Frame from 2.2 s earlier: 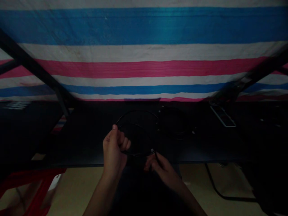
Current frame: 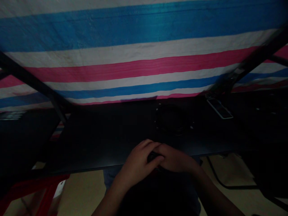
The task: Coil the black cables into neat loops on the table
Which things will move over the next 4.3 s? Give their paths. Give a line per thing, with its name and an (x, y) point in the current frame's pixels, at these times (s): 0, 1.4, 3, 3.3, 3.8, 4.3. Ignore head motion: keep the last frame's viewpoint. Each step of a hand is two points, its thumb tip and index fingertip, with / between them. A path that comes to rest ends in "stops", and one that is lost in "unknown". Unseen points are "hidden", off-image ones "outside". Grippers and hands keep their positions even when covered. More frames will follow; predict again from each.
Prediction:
black cable: (153, 160) (135, 134) (171, 122) (170, 122) (176, 122) (171, 121)
left hand: (161, 156)/(160, 145) (125, 128)/(121, 140) (171, 129)/(169, 129) (173, 128)/(172, 132) (165, 115)/(159, 106) (160, 112)/(158, 106)
right hand: (152, 159)/(151, 164) (151, 148)/(150, 147) (184, 121)/(185, 117) (179, 119)/(182, 115) (195, 118)/(197, 116) (186, 116)/(188, 114)

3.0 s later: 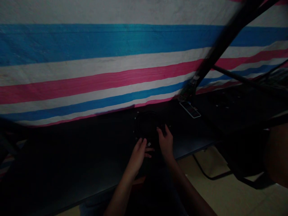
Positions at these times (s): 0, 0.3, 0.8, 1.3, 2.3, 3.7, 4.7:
black cable: (149, 131) (148, 131) (156, 129) (151, 129) (135, 143) (135, 145) (136, 142)
stack of coiled black cables: (149, 124) (149, 124) (149, 124) (150, 126) (132, 141) (134, 142) (135, 140)
left hand: (147, 139)/(147, 138) (149, 138)/(149, 142) (144, 124)/(137, 115) (138, 122)/(136, 116) (114, 144)/(115, 138) (120, 166)/(118, 152) (135, 162)/(138, 158)
right hand: (159, 128)/(162, 123) (156, 127)/(159, 121) (170, 123)/(172, 120) (163, 122)/(165, 119) (149, 136)/(151, 129) (148, 166)/(145, 160) (145, 161)/(142, 159)

